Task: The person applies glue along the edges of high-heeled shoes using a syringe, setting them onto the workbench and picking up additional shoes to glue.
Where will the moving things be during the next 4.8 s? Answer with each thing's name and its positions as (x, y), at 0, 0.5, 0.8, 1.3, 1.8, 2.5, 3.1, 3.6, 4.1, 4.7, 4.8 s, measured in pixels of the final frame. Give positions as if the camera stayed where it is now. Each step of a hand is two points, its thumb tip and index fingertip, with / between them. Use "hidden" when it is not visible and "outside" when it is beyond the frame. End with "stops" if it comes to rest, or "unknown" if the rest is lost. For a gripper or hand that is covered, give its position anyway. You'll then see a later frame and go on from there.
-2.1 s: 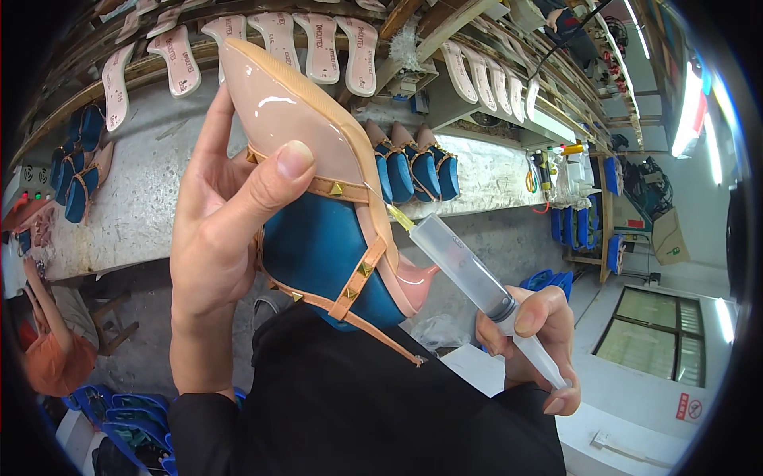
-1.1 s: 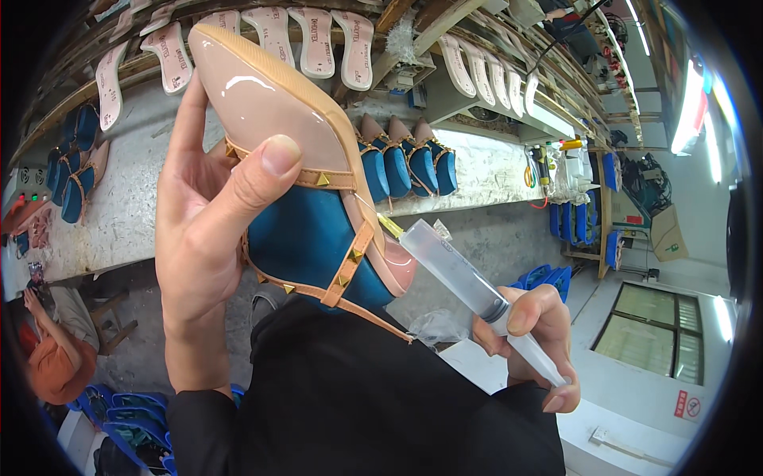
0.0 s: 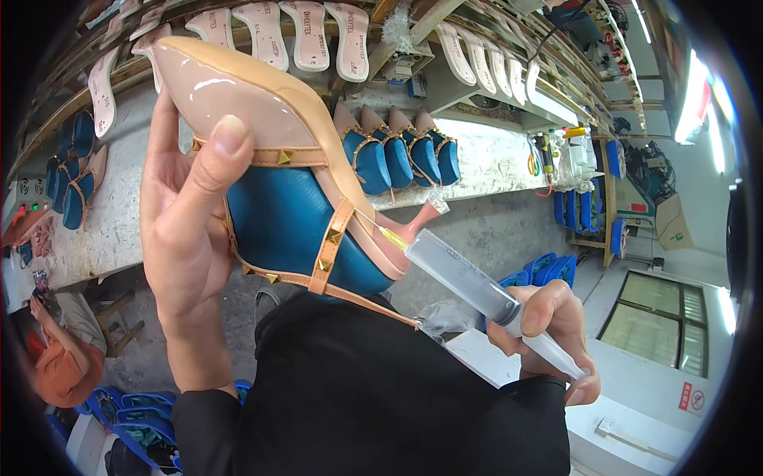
clear glue syringe: (489, 297) (482, 302) (481, 304) (484, 314) (543, 161) (449, 129) (520, 212) (526, 194) (548, 163) (305, 117) (254, 125)
studded pink high-heeled shoe on blue last: (290, 176) (290, 180) (274, 188) (262, 193) (332, 217) (353, 217) (293, 167) (315, 158) (331, 153) stops
left hand: (238, 117)/(211, 70) (203, 133)/(216, 81) (199, 125)/(198, 80) (184, 139)/(192, 86) (305, 130)/(308, 76) (379, 174)/(350, 101) (307, 135)/(272, 113) (319, 131)/(276, 118) (305, 184)/(287, 173) (90, 217)/(81, 212) (79, 210)/(69, 202)
right hand: (577, 407)/(529, 321) (574, 409)/(526, 325) (586, 404)/(529, 321) (596, 401)/(522, 328) (485, 343)/(562, 117) (400, 269)/(438, 143) (474, 298)/(524, 208) (507, 271)/(533, 195) (547, 263)/(553, 160) (271, 265)/(333, 115) (223, 272)/(287, 119)

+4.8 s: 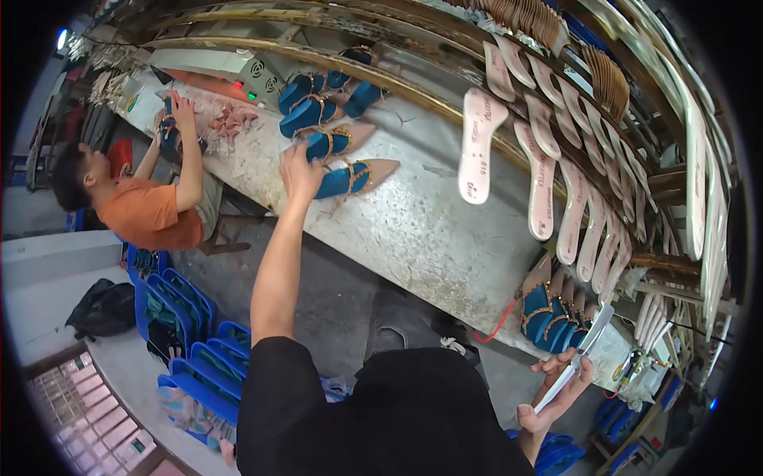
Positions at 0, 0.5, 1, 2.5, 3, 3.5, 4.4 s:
clear glue syringe: (581, 352) (551, 346) (577, 388) (576, 391) (581, 377) (561, 384) (581, 391)
studded pink high-heeled shoe on blue last: (331, 143) (337, 144) (487, 277) (498, 287) stops
studded pink high-heeled shoe on blue last: (364, 98) (364, 98) (364, 98) (527, 207) (524, 216) (520, 225) (520, 225)
studded pink high-heeled shoe on blue last: (348, 67) (348, 67) (348, 67) (348, 67) (348, 67) (368, 63) hidden
left hand: (313, 158)/(307, 140) (315, 158)/(309, 143) (481, 287)/(469, 281) (524, 212)/(520, 206) (414, 93)/(399, 84) (369, 65)/(362, 57) (498, 189)/(494, 179)
right hand: (522, 407)/(586, 352) (481, 403)/(559, 347) (514, 436)/(579, 391) (524, 420)/(577, 393) (544, 401)/(589, 373) (522, 396)/(573, 383) (544, 419)/(587, 387)

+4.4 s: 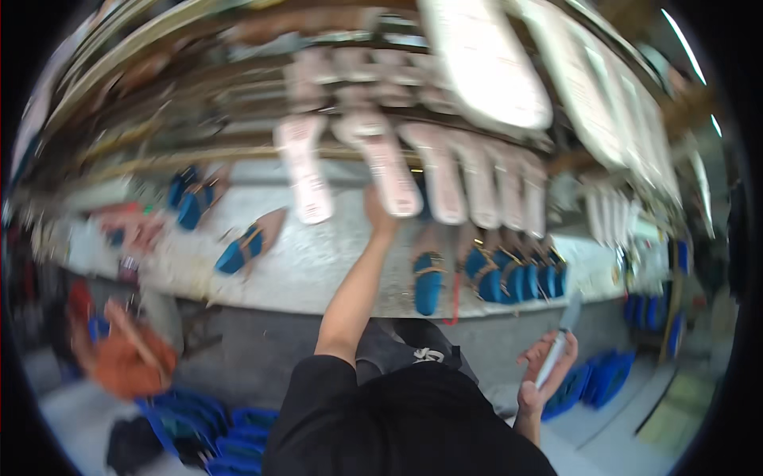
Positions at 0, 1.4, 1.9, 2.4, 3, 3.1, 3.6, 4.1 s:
clear glue syringe: (560, 339) (565, 335) (528, 321) (520, 322) (580, 329) (606, 326) (642, 334) (669, 337)
studded pink high-heeled shoe on blue last: (200, 200) (401, 258) (413, 271) stops
studded pink high-heeled shoe on blue last: (182, 186) (182, 186) (190, 180) (247, 231) (384, 328) (511, 358) (611, 324) (601, 324)
left hand: (394, 182)/(387, 175) (405, 277)/(393, 274) (204, 193)/(190, 190) (218, 168)/(202, 161) (364, 343)/(356, 315) (443, 352)/(436, 321) (573, 343)/(564, 325) (596, 335)/(591, 304)
right hand: (526, 386)/(569, 330) (531, 398)/(570, 330) (490, 378)/(540, 311) (453, 362)/(519, 314) (521, 391)/(585, 326) (556, 393)/(608, 324) (615, 391)/(650, 356) (615, 399)/(677, 345)

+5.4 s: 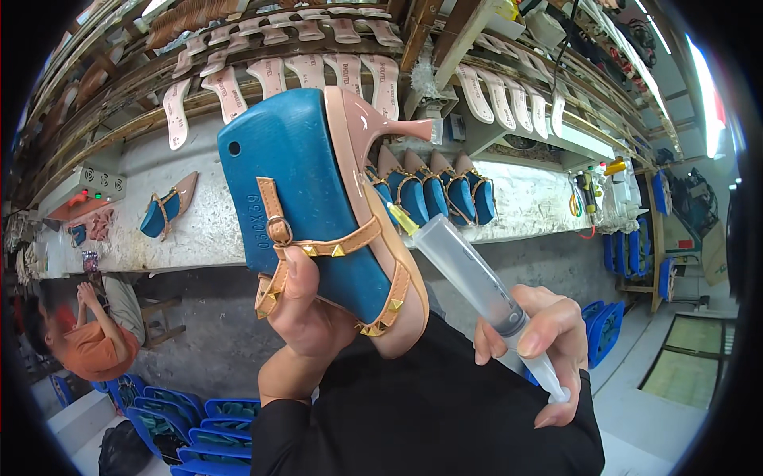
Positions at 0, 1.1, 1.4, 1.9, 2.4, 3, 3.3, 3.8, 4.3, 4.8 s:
clear glue syringe: (491, 300) (490, 301) (487, 302) (497, 300) (488, 299) (484, 306) (479, 313) (476, 315) (473, 321) (469, 325)
studded pink high-heeled shoe on blue last: (334, 226) (313, 212) (306, 210) (291, 212) (278, 207) (268, 206) (260, 210) (261, 210) (252, 204) (241, 203)
left hand: (272, 256)/(312, 195) (253, 229)/(287, 177) (248, 227)/(282, 174) (239, 235)/(268, 183) (225, 229)/(256, 181) (217, 228)/(240, 182) (203, 228)/(224, 180) (214, 205)/(222, 169) (204, 198)/(208, 171) (194, 196)/(196, 174)
right hand: (521, 429)/(522, 351) (547, 422)/(525, 342) (543, 422)/(522, 342) (599, 398)/(535, 324) (588, 402)/(523, 328) (587, 400)/(517, 331) (577, 408)/(508, 343) (571, 409)/(504, 343) (566, 408)/(501, 347) (560, 412)/(497, 351)

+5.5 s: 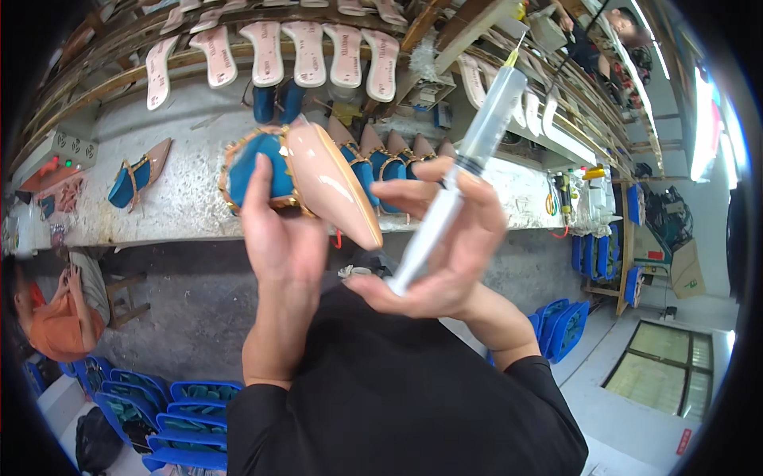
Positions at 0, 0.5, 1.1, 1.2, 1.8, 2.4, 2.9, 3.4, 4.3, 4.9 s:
clear glue syringe: (465, 173) (509, 122) (550, 182) (541, 226) (493, 241) (512, 243) (514, 242) (512, 248) (500, 255) (492, 257)
studded pink high-heeled shoe on blue last: (298, 176) (405, 169) (385, 172) (382, 163) (375, 164) (368, 164) (368, 170) (364, 172) (348, 177) (346, 190)
left hand: (261, 157)/(286, 133) (395, 260)/(394, 214) (392, 220)/(375, 105) (394, 220)/(369, 93) (393, 231)/(352, 97) (397, 237)/(344, 101) (400, 245)/(346, 108) (404, 241)/(337, 105) (391, 213)/(314, 95) (340, 171)/(310, 102)
right hand: (354, 282)/(469, 169) (427, 156)/(514, 102) (501, 334)/(561, 221) (507, 366)/(554, 271) (497, 351)/(502, 278) (545, 378)/(533, 291) (544, 383)/(537, 289) (560, 380)/(536, 288) (571, 376)/(533, 287) (570, 371)/(528, 283)

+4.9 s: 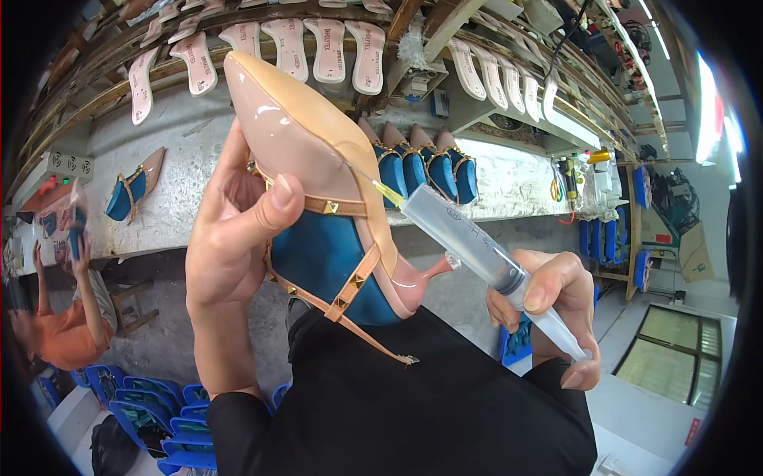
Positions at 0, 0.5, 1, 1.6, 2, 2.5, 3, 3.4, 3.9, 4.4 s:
clear glue syringe: (491, 264) (484, 264) (474, 258) (492, 266) (502, 276) (488, 278) (490, 280) (488, 283) (578, 215) (522, 192)
studded pink high-heeled shoe on blue last: (324, 196) (311, 191) (289, 178) (284, 178) (284, 184) (291, 186) (284, 187) (280, 190) (196, 221) (210, 198)
left hand: (307, 180)/(284, 101) (266, 149)/(259, 99) (246, 134)/(236, 86) (251, 147)/(223, 88) (257, 173)/(234, 100) (217, 153)/(222, 115) (216, 158)/(221, 115) (215, 159)/(215, 117) (191, 189)/(174, 164) (221, 179)/(205, 163)
right hand: (574, 390)/(531, 296) (559, 393)/(526, 294) (560, 382)/(505, 282) (594, 379)/(526, 283) (604, 385)/(535, 298) (594, 385)/(526, 297) (605, 373)/(525, 290) (605, 370)/(521, 294) (617, 333)/(596, 209) (571, 346)/(541, 175)

